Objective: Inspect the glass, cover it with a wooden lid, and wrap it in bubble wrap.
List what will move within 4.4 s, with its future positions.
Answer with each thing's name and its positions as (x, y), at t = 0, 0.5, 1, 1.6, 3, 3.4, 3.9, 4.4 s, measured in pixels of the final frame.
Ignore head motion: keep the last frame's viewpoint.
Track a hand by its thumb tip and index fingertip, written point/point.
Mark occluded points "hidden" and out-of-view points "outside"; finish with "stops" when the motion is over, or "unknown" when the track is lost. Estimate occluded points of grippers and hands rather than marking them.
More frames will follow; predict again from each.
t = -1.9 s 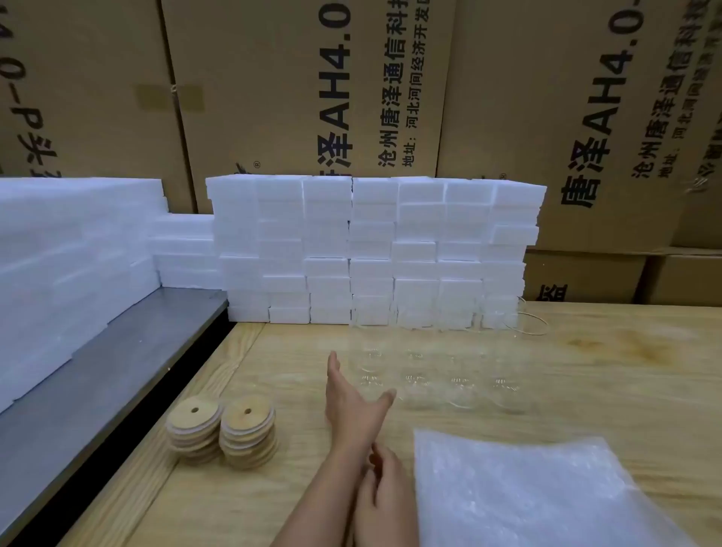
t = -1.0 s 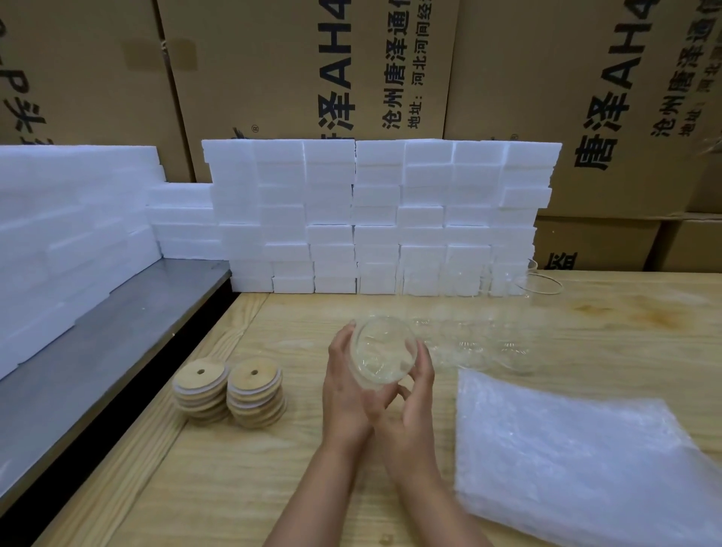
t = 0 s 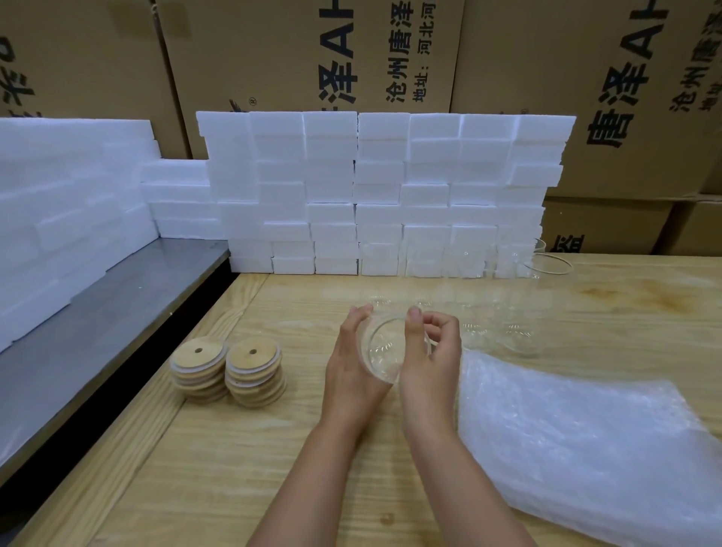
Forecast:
clear drinking glass: (389, 342) (390, 339) (375, 335) (397, 348) (371, 322) (366, 343) (369, 345) (374, 348)
left hand: (409, 365)/(375, 312) (402, 360)/(367, 308) (407, 355)/(356, 310) (410, 368)/(377, 310) (330, 306)/(350, 307) (351, 317)/(362, 318) (345, 319)/(354, 328) (345, 320)/(384, 327)
right hand: (410, 307)/(411, 316) (350, 354)/(407, 312) (378, 354)/(391, 304) (398, 321)/(425, 323) (360, 374)/(396, 313) (392, 344)/(389, 318) (349, 357)/(384, 318) (357, 344)/(380, 317)

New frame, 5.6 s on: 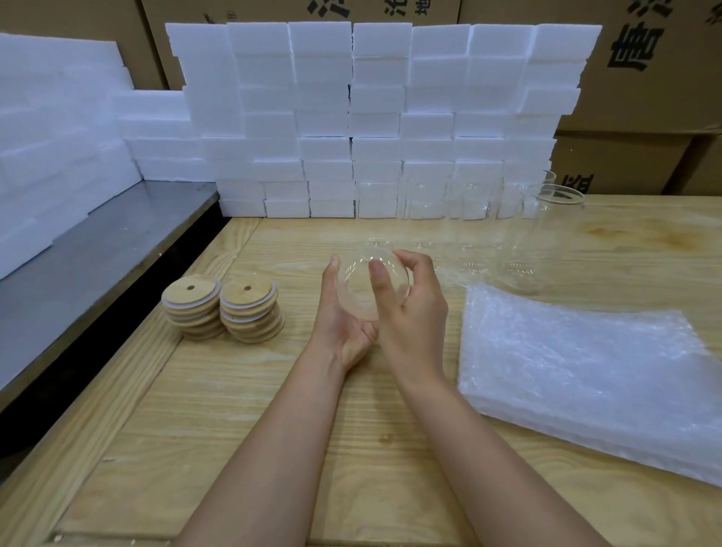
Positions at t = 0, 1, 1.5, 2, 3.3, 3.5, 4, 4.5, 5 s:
clear drinking glass: (372, 282) (368, 283) (368, 285) (372, 271) (376, 265) (373, 271) (369, 267) stops
left hand: (340, 257)/(390, 266) (329, 254)/(385, 261) (337, 247)/(370, 255) (338, 237)/(371, 239) (354, 244)/(368, 234) (362, 250)/(380, 241) (364, 255)/(359, 232) (353, 245)/(360, 232) (364, 248)/(353, 224)
right hand: (371, 261)/(386, 253) (373, 286)/(400, 243) (405, 271)/(402, 251) (348, 302)/(406, 283) (386, 282)/(410, 285) (403, 287)/(399, 295) (342, 303)/(396, 270) (395, 281)/(398, 272) (340, 296)/(398, 258)

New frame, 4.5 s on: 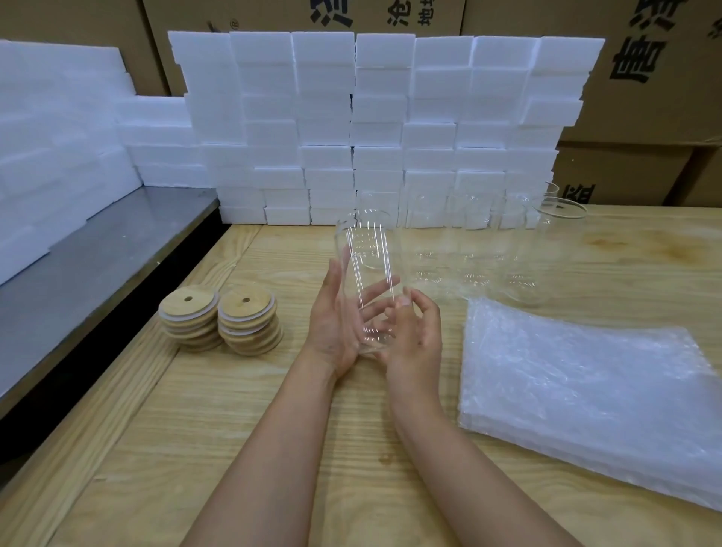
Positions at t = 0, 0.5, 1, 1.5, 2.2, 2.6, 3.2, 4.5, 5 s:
clear drinking glass: (372, 282) (374, 280) (379, 276) (371, 279) (376, 273) (375, 275) (385, 274) (370, 277) (375, 274)
left hand: (354, 260)/(361, 243) (365, 262)/(354, 237) (341, 257)/(362, 249) (357, 258)/(351, 237) (346, 252)/(359, 240) (354, 259)/(360, 243) (348, 251)/(344, 236) (373, 260)/(369, 256) (392, 286)/(356, 236)
right hand: (396, 296)/(399, 286) (340, 312)/(399, 274) (396, 299)/(406, 279) (367, 297)/(411, 285) (408, 295)/(400, 301) (409, 297)/(404, 303) (397, 292)/(406, 295) (399, 297)/(389, 292) (349, 326)/(400, 275)

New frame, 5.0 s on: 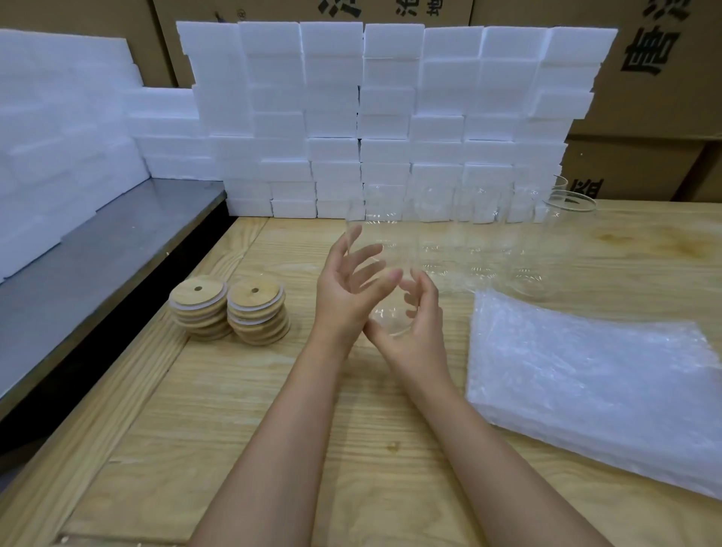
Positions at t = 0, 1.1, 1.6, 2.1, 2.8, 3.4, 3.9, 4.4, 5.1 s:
clear drinking glass: (384, 265) (401, 282) (382, 278) (382, 282) (402, 284) (398, 286) (384, 274) (390, 288) (395, 285)
left hand: (400, 277)/(365, 227) (408, 317)/(374, 240) (412, 313)/(366, 246) (413, 312)/(362, 249) (413, 312)/(378, 237) (413, 312)/(375, 237) (410, 309)/(366, 243) (417, 311)/(371, 244) (327, 260)/(315, 242)
right hand: (357, 317)/(407, 267) (363, 319)/(401, 265) (365, 314)/(408, 258) (374, 311)/(411, 251) (367, 318)/(410, 262) (379, 314)/(409, 258) (365, 313)/(413, 251) (377, 309)/(406, 251) (363, 310)/(413, 264)

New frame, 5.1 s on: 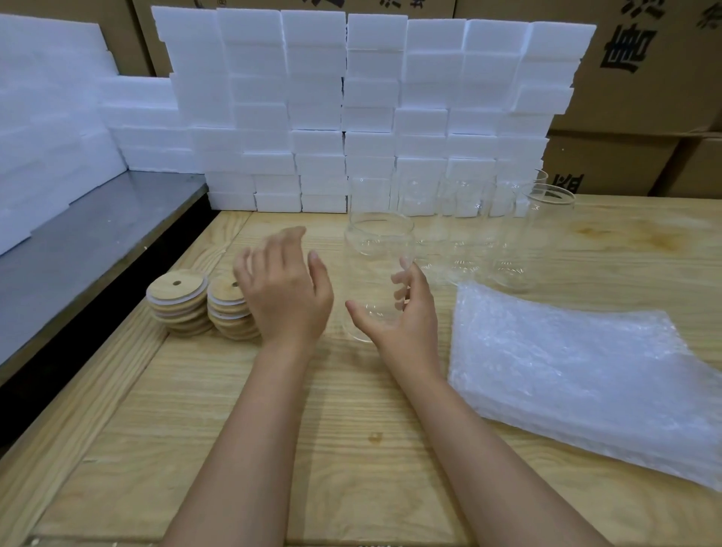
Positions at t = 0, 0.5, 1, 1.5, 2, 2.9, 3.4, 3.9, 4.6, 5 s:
clear drinking glass: (378, 277) (377, 277) (375, 278) (376, 281) (377, 281) (356, 266) (357, 253) stops
round wooden lid: (231, 286) (234, 288) (328, 177) (379, 215) (380, 220) (359, 209) (359, 201) stops
bubble wrap bag: (575, 364) (575, 364) (575, 364) (575, 364) (575, 364) (575, 364) (580, 352) (549, 265) (394, 357) (393, 362)
left hand: (309, 253)/(297, 235) (276, 294)/(284, 253) (299, 163)/(307, 136) (352, 202)/(373, 182) (363, 205)/(367, 184) (375, 274)/(319, 225) (361, 265)/(320, 228) (328, 263)/(327, 242) (360, 291)/(364, 312) (334, 283)/(349, 272)
right hand: (346, 304)/(396, 257) (345, 301)/(399, 255) (343, 301)/(399, 256) (343, 301)/(399, 256) (344, 301)/(400, 256) (379, 337)/(406, 290) (581, 325)/(602, 338) (504, 260)/(498, 244) (404, 306)/(390, 274) (400, 319)/(397, 313)

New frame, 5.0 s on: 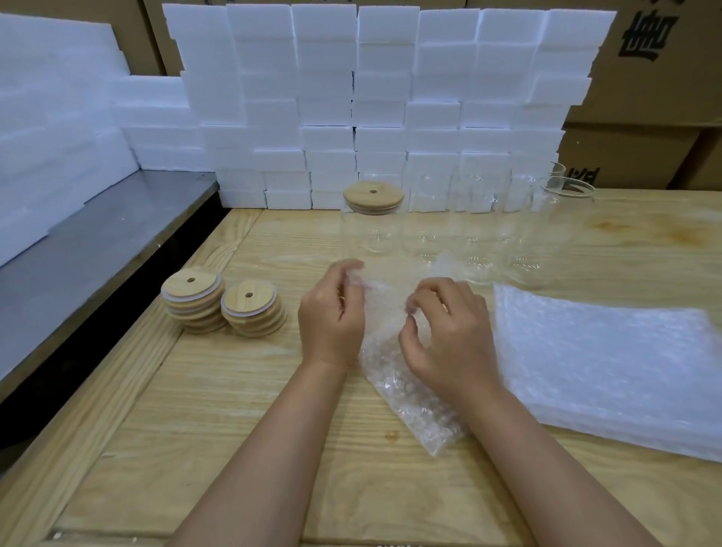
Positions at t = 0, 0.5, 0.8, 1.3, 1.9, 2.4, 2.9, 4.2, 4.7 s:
clear drinking glass: (373, 246) (373, 246) (373, 246) (425, 211) (454, 217) (440, 217) (432, 229) (386, 253) (386, 259)
round wooden lid: (373, 195) (373, 195) (373, 195) (441, 152) (489, 159) (495, 169) (456, 162) (392, 193) (387, 200)
bubble wrap bag: (413, 359) (425, 372) (424, 368) (437, 366) (435, 350) (436, 341) (429, 336) (376, 274) (383, 275)
left hand: (347, 279)/(362, 268) (381, 319)/(379, 319) (378, 315)/(377, 320) (384, 313)/(384, 316) (389, 292)/(395, 283) (404, 290)/(411, 287) (414, 288)/(382, 236) (398, 265)/(374, 224) (411, 290)/(372, 228)
right hand: (416, 315)/(412, 309) (422, 330)/(416, 313) (361, 229)/(416, 166) (406, 194)/(458, 145) (459, 183)/(503, 152) (464, 178)/(504, 169) (425, 189)/(467, 153) (368, 233)/(398, 186) (361, 240)/(391, 188)

